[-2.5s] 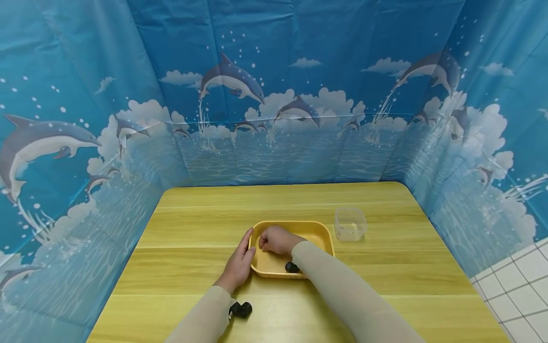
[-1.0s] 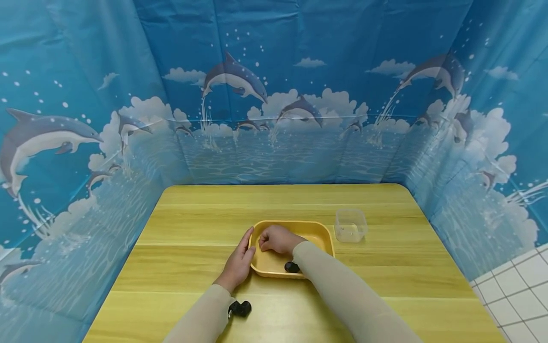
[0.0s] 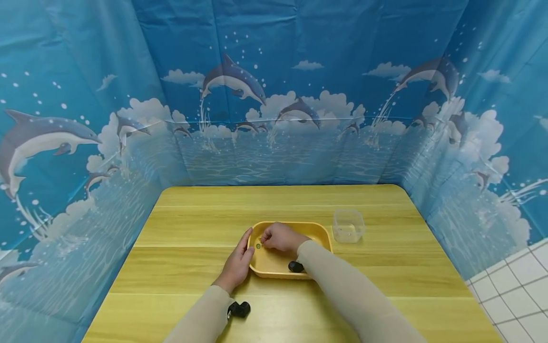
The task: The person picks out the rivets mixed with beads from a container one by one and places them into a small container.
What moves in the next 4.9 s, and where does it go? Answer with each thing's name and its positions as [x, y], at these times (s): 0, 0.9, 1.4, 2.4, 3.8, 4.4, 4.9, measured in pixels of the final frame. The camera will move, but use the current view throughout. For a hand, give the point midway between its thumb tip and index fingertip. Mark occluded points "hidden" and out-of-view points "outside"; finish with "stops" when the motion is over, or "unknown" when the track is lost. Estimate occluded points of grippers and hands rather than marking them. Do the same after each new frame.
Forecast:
small metal rivet: [263, 245] [268, 233] [278, 222] [310, 208] [349, 211] [349, 212] hidden
right hand: [271, 245] [278, 233] [287, 223] [318, 208] [356, 210] stops

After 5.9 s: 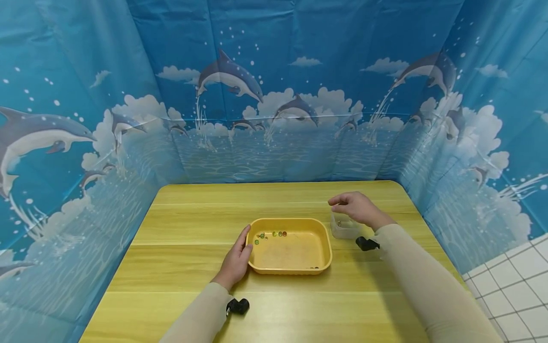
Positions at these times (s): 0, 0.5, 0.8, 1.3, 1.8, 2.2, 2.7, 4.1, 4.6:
right hand: [338, 206] [321, 210] [311, 213] [297, 219] [286, 226] [279, 229] [274, 236] [270, 241] [271, 243]

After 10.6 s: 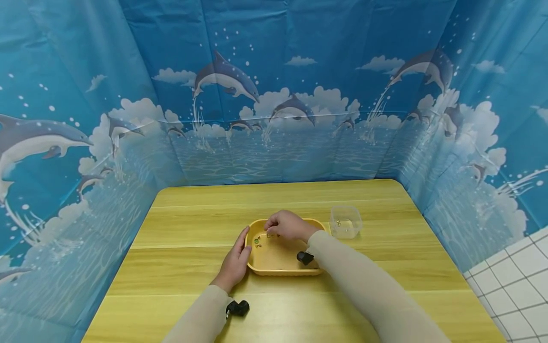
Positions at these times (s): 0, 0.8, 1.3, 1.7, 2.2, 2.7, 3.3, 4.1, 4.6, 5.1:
small metal rivet: [266, 231] [295, 209] [313, 205] [325, 204] [338, 206] [344, 208] [345, 209] hidden hidden hidden
right hand: [274, 231] [303, 209] [322, 206] [334, 204] [345, 206] [352, 207] [353, 208] [330, 211] [304, 217] [289, 220]

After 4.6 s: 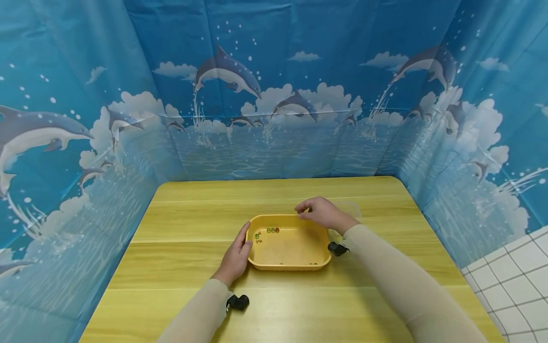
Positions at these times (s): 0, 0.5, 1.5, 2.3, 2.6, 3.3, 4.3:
right hand: [305, 213] [290, 217] [275, 226] [269, 233] [269, 234] [266, 240] [267, 243]

